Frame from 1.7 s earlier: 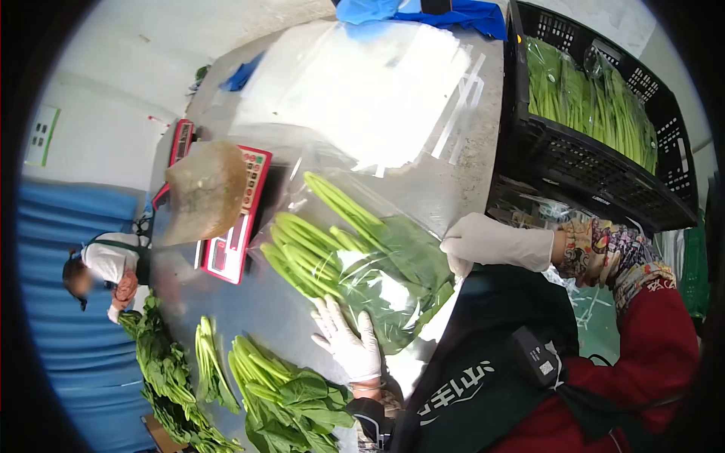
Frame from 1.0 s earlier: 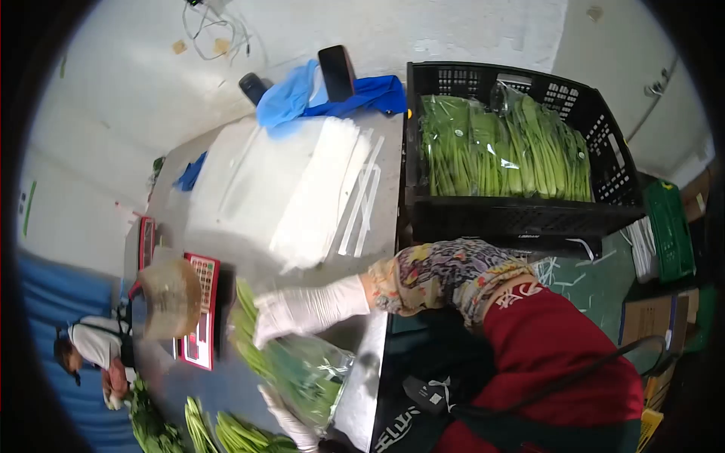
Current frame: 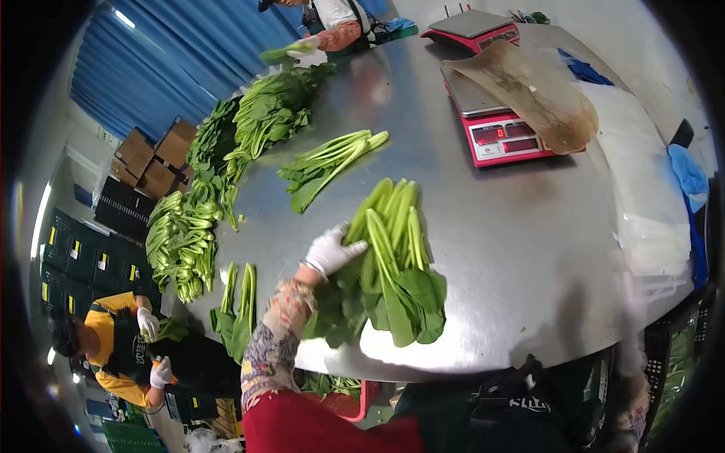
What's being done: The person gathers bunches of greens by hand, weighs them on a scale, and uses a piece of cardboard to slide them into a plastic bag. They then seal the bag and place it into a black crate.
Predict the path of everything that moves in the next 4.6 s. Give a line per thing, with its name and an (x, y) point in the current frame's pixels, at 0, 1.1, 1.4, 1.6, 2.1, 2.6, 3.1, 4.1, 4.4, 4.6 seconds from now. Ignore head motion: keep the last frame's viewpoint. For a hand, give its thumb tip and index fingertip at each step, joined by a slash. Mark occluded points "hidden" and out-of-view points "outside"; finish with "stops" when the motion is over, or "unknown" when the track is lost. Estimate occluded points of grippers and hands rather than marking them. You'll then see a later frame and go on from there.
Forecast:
bunch of leafy greens: (391, 260) (533, 253) (528, 257) (530, 256) (528, 254) (580, 160) (539, 87) (532, 92) stops
bunch of leafy greens: hidden (380, 269) (380, 269) (380, 269) (380, 269) (380, 269) (380, 269) (380, 269) (382, 270) (361, 256)
left hand: (366, 245)/(345, 224) (530, 270)/(527, 217) (489, 279)/(478, 241) (464, 261)/(464, 253) (495, 218)/(470, 207) (570, 172)/(547, 125) (507, 46)/(490, 53) (461, 228)/(422, 187) (387, 249)/(369, 227) (369, 196)/(341, 174)
right hand: (626, 278)/(619, 258) (540, 253)/(531, 232) (546, 255)/(541, 241) (545, 253)/(542, 242) (550, 246)/(554, 234) (578, 199)/(578, 155) (529, 53)/(518, 45) (548, 158)/(539, 123) (524, 49)/(525, 40) (545, 41)/(552, 47)

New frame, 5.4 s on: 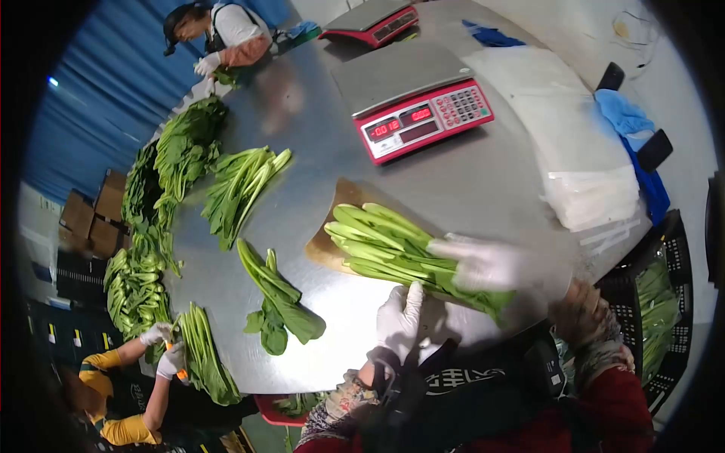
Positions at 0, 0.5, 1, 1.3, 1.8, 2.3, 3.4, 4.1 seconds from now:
brown cardboard sheet: (379, 255) (601, 262) (620, 254) (611, 244) (577, 228) (571, 229) hidden (400, 80)
bunch of leafy greens: (408, 251) (606, 252) (629, 246) (621, 233) (588, 232) (610, 238) hidden (480, 202)
clear plastic bag: hidden hidden (561, 156) (583, 158) (533, 178) (539, 192) hidden (479, 234)
left hand: (413, 283)/(414, 292) (530, 170)/(528, 168) (576, 131)/(568, 127) (593, 160)/(591, 154) (502, 201)/(479, 180) (510, 213)/(594, 230) unknown
right hand: (456, 285)/(436, 249) (609, 340)/(615, 317) (623, 334)/(632, 314) (616, 315)/(626, 294) (588, 328)/(595, 308) (592, 268)/(603, 191) unknown

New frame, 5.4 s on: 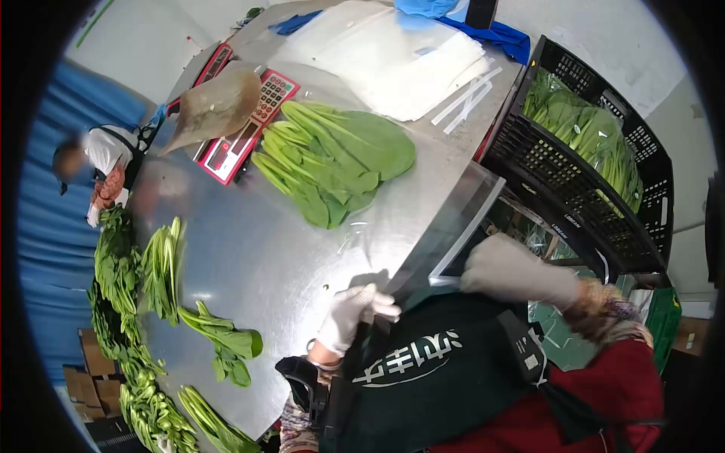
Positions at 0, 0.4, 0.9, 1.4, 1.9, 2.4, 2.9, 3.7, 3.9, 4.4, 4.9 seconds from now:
bunch of leafy greens: (334, 161) (334, 161) (321, 172) (330, 125) (337, 99) (359, 121) hidden hidden hidden hidden hidden
clear plastic bag: (368, 198) (355, 208) (333, 200) (338, 186) (339, 169) (341, 176) hidden hidden hidden hidden hidden
bunch of leafy greens: (224, 342) (224, 342) (224, 342) (224, 342) (224, 342) (220, 343) (215, 343) (229, 339) (217, 332) (156, 116) (208, 111)
left hand: (370, 290)/(387, 304) (296, 296)/(281, 272) (296, 280)/(304, 280) (290, 253)/(257, 233) (326, 237)/(293, 215) (296, 233)/(276, 215) (201, 327)/(200, 320) (200, 372)/(203, 372) (180, 322)/(193, 312) (131, 116)/(142, 104) (156, 151)/(170, 158)
right hand: (483, 282)/(480, 279) (515, 214)/(502, 190) (418, 189)/(415, 199) (420, 198)/(424, 221) (357, 164)/(339, 132) (343, 160)/(326, 158) (494, 84)/(488, 76) (199, 339)/(200, 311) (191, 346)/(192, 308) (154, 116)/(138, 100) (193, 81)/(199, 75)

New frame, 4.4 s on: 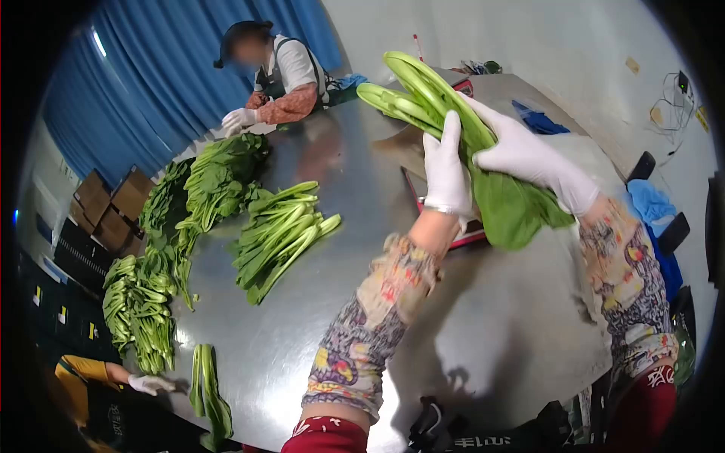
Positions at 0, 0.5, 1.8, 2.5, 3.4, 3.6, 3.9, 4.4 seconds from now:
brown cardboard sheet: (406, 147) (406, 147) (380, 304) (391, 313) (402, 319) (413, 319) (427, 289) (409, 294)
bunch of leafy greens: (470, 153) (468, 166) (403, 298) (404, 300) (408, 304) (405, 300) (407, 289) (403, 302)
small bunch of leafy greens: hidden hidden (284, 234) (294, 283) (320, 340) (296, 327) stops
left hand: (445, 118)/(450, 109) (395, 155)/(402, 175) (297, 250)/(283, 226) (281, 244)/(289, 243) (323, 279)/(299, 270) (352, 296)/(344, 286) (343, 280)/(314, 266) (358, 304)/(338, 285)
right hand: (480, 161)/(456, 104) (482, 126)/(479, 118) (441, 312)/(450, 273) (443, 311)/(451, 274) (443, 310)/(452, 276) (440, 303)/(442, 269) (454, 266)/(443, 240) (446, 299)/(449, 272)

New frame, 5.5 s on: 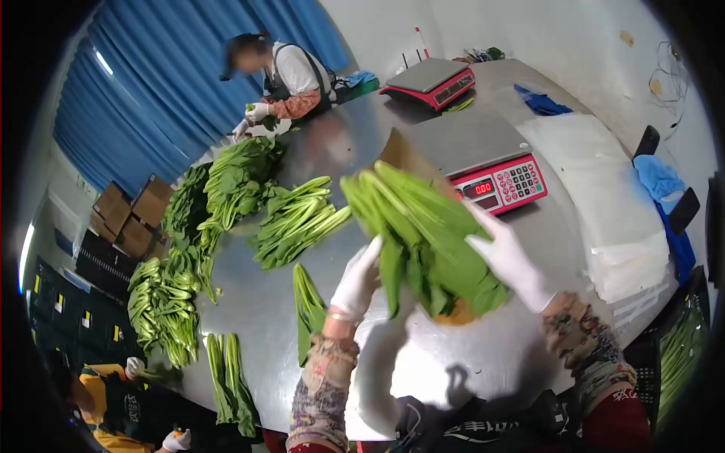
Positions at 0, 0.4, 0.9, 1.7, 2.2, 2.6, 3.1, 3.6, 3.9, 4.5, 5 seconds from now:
brown cardboard sheet: (431, 226) (486, 163) (471, 174) (439, 338) (593, 345) (645, 333) (636, 321) (618, 332) (594, 347) (678, 251) (661, 288)
bunch of leafy greens: (425, 236) (481, 159) (478, 170) (426, 327) (602, 308) (653, 301) (644, 301) (633, 294) (602, 324) (702, 285) (669, 341)
clear plastic bag: hidden hidden hidden hidden hidden (619, 195) (632, 220) (627, 271) (575, 296) (650, 325) (627, 342)
left hand: (377, 238)/(392, 243) (465, 153)/(470, 167) (394, 175)/(422, 200) (452, 342)/(466, 369) (564, 250)/(565, 260) (618, 228)/(614, 223) (624, 223)/(622, 221) (624, 358)/(633, 350) (566, 305)/(570, 298) (638, 323)/(656, 320) (620, 306)/(646, 290)
right hand: (469, 238)/(468, 199) (512, 151)/(507, 133) (534, 111)/(530, 121) (476, 364)/(470, 329) (599, 379)/(602, 363) (647, 378)/(652, 367) (642, 368)/(649, 360) (629, 373)/(635, 364) (613, 386)/(617, 375) unknown

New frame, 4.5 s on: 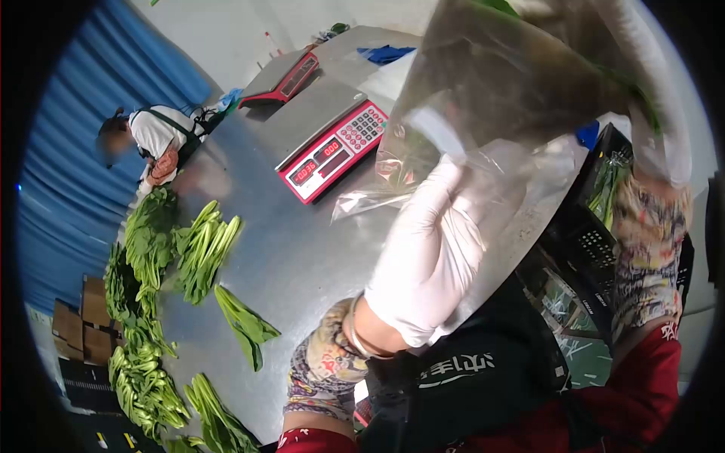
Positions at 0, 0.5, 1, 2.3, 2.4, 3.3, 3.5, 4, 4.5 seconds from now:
brown cardboard sheet: (498, 91) (508, 133) (334, 32) (316, 100) (331, 105) stops
bunch of leafy greens: (498, 79) (493, 161) (394, 127) (288, 253) (292, 253) (314, 290) stops
clear plastic bag: (453, 159) (454, 194) (387, 93) (306, 261) (309, 261) (343, 295) (347, 300) (341, 304) (318, 302)
left hand: (446, 167)/(485, 156) (410, 163)/(446, 137) (352, 47)/(400, 5) (350, 330)/(373, 321) (329, 322)/(365, 321) (382, 353)/(403, 359) (388, 356)/(408, 362) (374, 382)/(386, 389) (335, 372)/(333, 359)
right hand: (561, 54)/(518, 41) (441, 26)/(430, 14) (541, 29)/(522, 18) (361, 129)/(344, 123) (356, 154)/(346, 144) (432, 302)/(439, 302) (418, 366)/(412, 364) (537, 284)/(523, 284) (388, 278)/(373, 279)

